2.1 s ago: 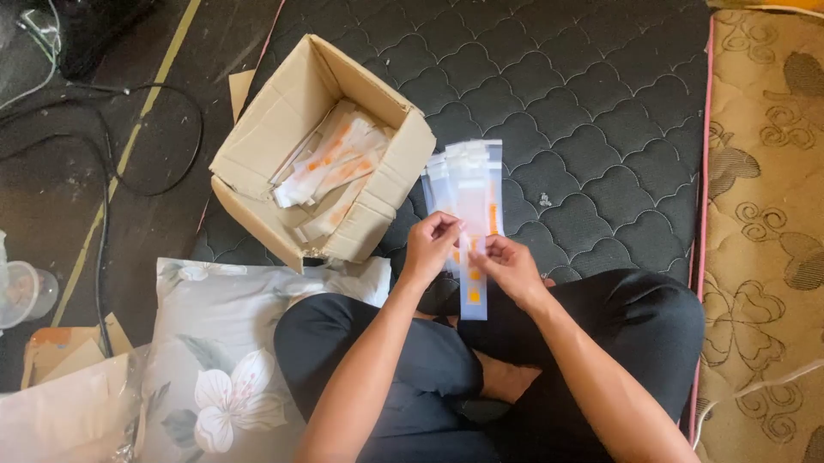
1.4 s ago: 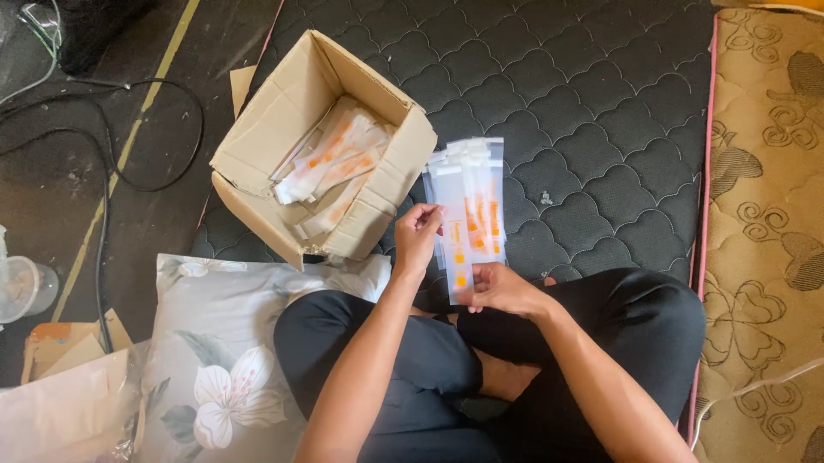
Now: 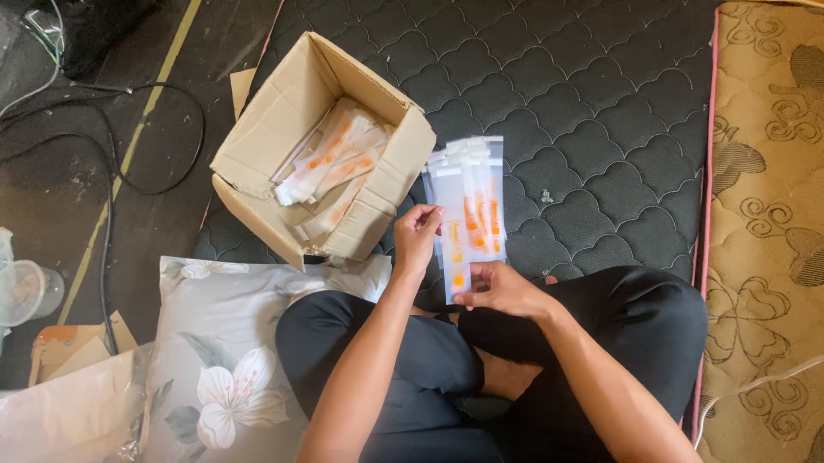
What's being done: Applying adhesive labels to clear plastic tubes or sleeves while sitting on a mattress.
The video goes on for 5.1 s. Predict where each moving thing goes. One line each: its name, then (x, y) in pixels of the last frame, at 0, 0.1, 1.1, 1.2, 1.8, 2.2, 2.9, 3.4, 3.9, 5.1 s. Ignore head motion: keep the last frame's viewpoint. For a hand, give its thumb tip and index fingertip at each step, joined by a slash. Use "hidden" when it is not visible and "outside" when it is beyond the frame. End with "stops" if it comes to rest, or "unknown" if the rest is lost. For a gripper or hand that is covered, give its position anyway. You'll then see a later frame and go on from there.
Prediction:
clear plastic sleeve with orange print: (453, 238) (452, 237) (474, 243) (464, 252) (453, 249) (451, 248) (453, 247) (471, 215) (532, 226) (492, 210)
left hand: (441, 212)/(443, 209) (440, 214)/(441, 212) (466, 229)/(469, 226) (461, 224)/(463, 221) (441, 210)/(441, 207) (440, 209)/(440, 206) (438, 210)/(438, 206) (431, 216)/(425, 203) (498, 246)/(492, 240) (425, 203)/(422, 200)
right hand: (453, 306)/(452, 293) (454, 302)/(458, 292) (499, 232)/(477, 224) (494, 235)/(474, 229) (465, 268)/(459, 291) (462, 284)/(457, 303) (462, 288)/(457, 302) (523, 219)/(520, 216) (490, 233)/(496, 242) (538, 211)/(539, 210)

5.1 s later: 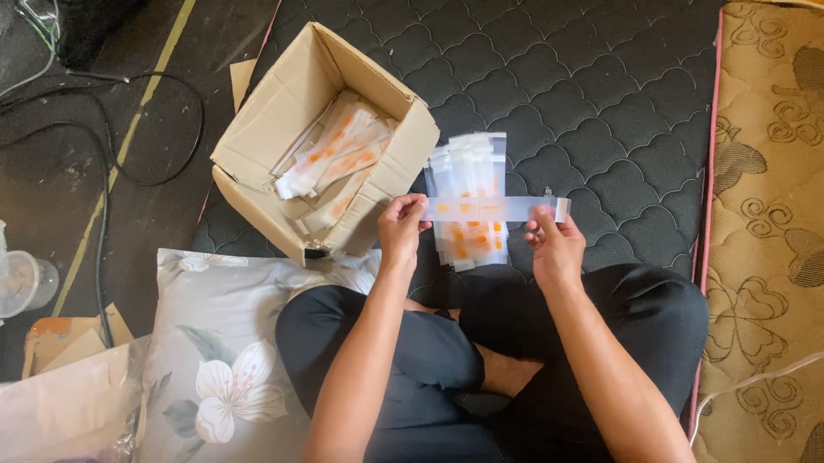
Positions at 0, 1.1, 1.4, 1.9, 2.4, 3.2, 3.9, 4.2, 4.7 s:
clear plastic sleeve with orange print: (493, 208) (510, 221) (489, 252) (461, 249) (455, 245) (456, 245) (483, 200) (531, 224) (490, 211)
left hand: (425, 200)/(422, 197) (451, 244)/(451, 244) (481, 233)/(480, 223) (447, 206)/(448, 207) (443, 205)/(443, 203) (444, 205)/(443, 202) (438, 205)/(434, 203) (492, 238)/(487, 233) (438, 214)/(440, 211)
right hand: (539, 210)/(540, 208) (538, 210)/(540, 207) (493, 228)/(502, 212) (465, 275)/(469, 237) (455, 312)/(448, 294) (454, 314)/(447, 294) (526, 216)/(521, 219) (492, 230)/(495, 236) (528, 214)/(527, 212)

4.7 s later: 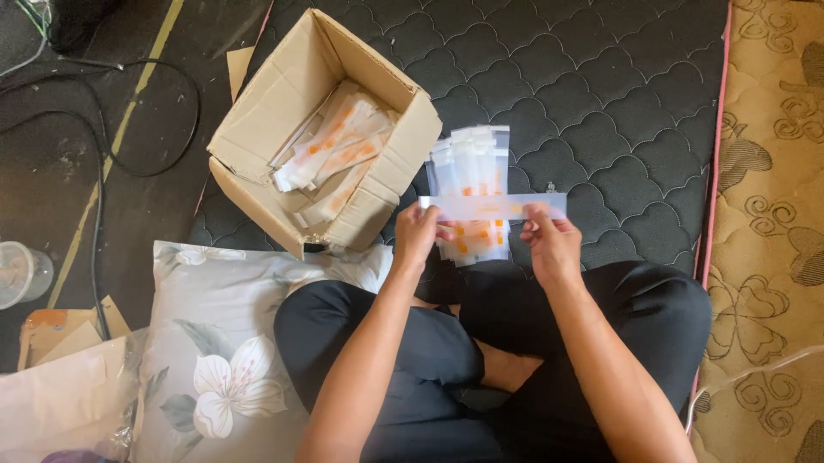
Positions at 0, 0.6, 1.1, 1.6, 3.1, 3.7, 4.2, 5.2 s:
clear plastic sleeve with orange print: (493, 207) (480, 202) (480, 202) (479, 202) (470, 230) (447, 245) (448, 246) (487, 238)
left hand: (440, 209)/(442, 206) (424, 202)/(425, 201) (423, 202)/(424, 203) (423, 202)/(424, 203) (444, 202)/(443, 198) (428, 192)/(428, 190) (431, 192)/(429, 190) (467, 248)/(464, 247)
right hand: (532, 210)/(531, 208) (542, 208)/(544, 205) (542, 208)/(544, 207) (541, 208)/(543, 206) (476, 243)/(471, 245) (457, 297)/(456, 299) (460, 301)/(456, 301) (504, 229)/(503, 226)

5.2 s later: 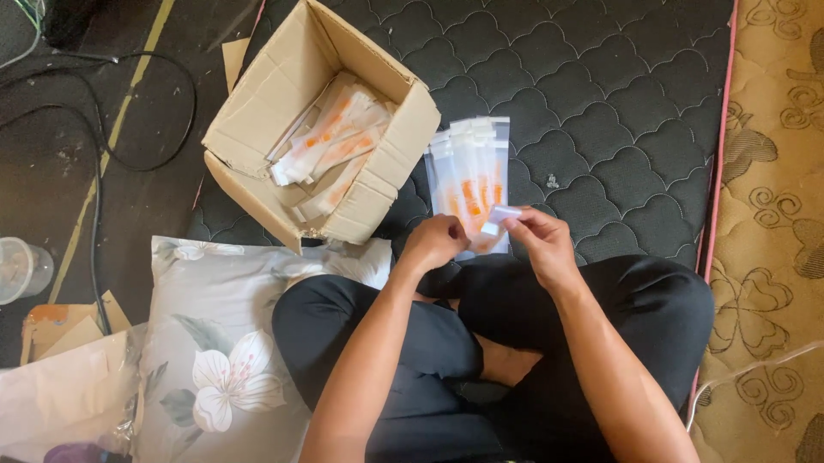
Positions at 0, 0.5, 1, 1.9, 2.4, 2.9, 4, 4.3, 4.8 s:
clear plastic sleeve with orange print: (487, 231) (478, 228) (453, 227) (450, 230) (460, 207) (460, 204) (448, 205) stops
clear plastic sleeve with orange print: hidden hidden hidden hidden hidden hidden hidden (352, 176) (330, 163)
left hand: (467, 241)/(464, 241) (468, 218)/(472, 215) (436, 192)/(436, 189) (437, 193)/(437, 191) (454, 182)/(452, 181) (453, 189)/(451, 177) (333, 200)/(334, 193) (328, 195)/(330, 190) (307, 167)/(313, 169)
right hand: (504, 222)/(503, 219) (503, 221)/(476, 221) (471, 262)/(461, 278) (468, 279)/(459, 293) (474, 251)/(478, 257) (475, 259)/(481, 240) (315, 159)/(308, 151) (375, 196)/(346, 166) (347, 166)/(350, 160)

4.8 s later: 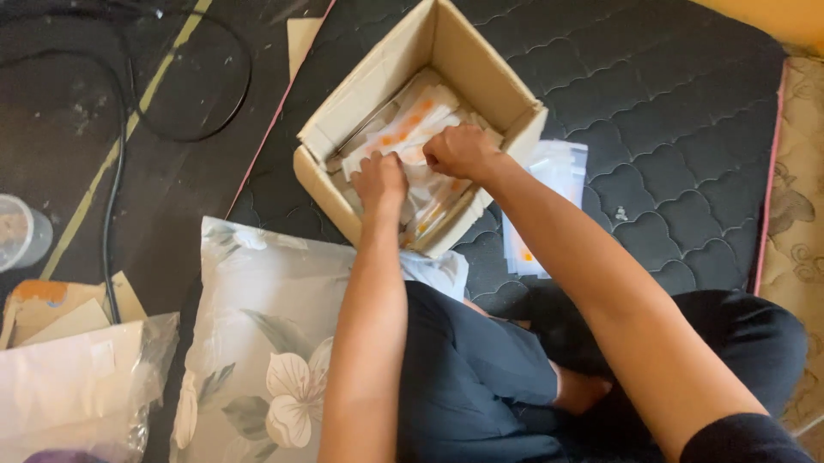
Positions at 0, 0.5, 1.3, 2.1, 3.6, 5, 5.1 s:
clear plastic sleeve with orange print: (417, 163) (472, 153) (602, 248) (589, 227) (596, 217) (568, 261) (569, 264)
left hand: (393, 164)/(395, 167) (446, 130)/(443, 123) (593, 242)/(587, 242) (549, 218)/(540, 214) (537, 209)/(538, 207) (570, 195)/(567, 193) (570, 197)/(566, 195)
right hand: (434, 169)/(438, 163) (526, 126)/(510, 127) (610, 264)/(608, 255) (642, 228)/(637, 222) (648, 218)/(646, 216) (574, 321)/(565, 309) (578, 322)/(568, 312)

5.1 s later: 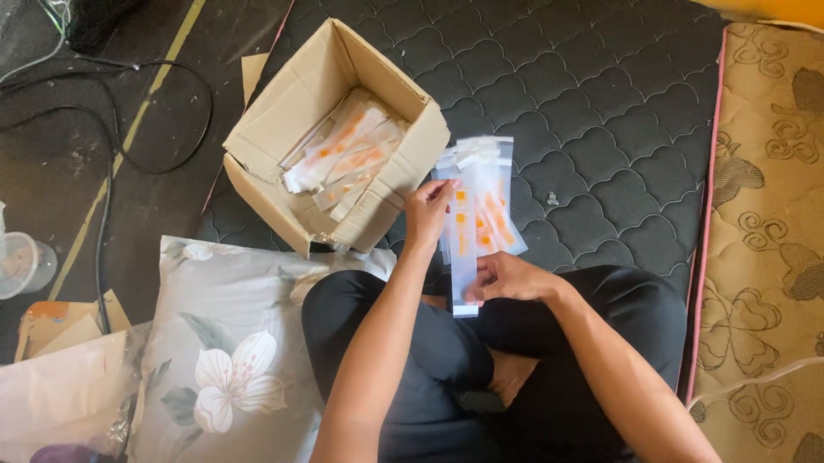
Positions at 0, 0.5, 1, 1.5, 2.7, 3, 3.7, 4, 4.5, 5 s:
clear plastic sleeve with orange print: (462, 246) (463, 247) (464, 244) (499, 188) (502, 200) (502, 198) (501, 196) (500, 195) (510, 200) (500, 236)
left hand: (456, 183)/(457, 182) (457, 187)/(456, 187) (450, 185)/(451, 185) (435, 184)/(431, 181) (436, 203)/(438, 202) (435, 203)/(436, 199) (435, 192)/(438, 184) (433, 192)/(436, 183) (439, 204)/(445, 198) (490, 215)/(494, 213)
right hand: (474, 300)/(467, 291) (478, 303)/(468, 293) (482, 297)/(474, 289) (548, 200)/(552, 193) (539, 198)/(539, 199) (540, 198)/(541, 198) (538, 197)/(537, 203) (537, 198)/(537, 204) (546, 196)/(546, 194) (505, 214)/(506, 209)

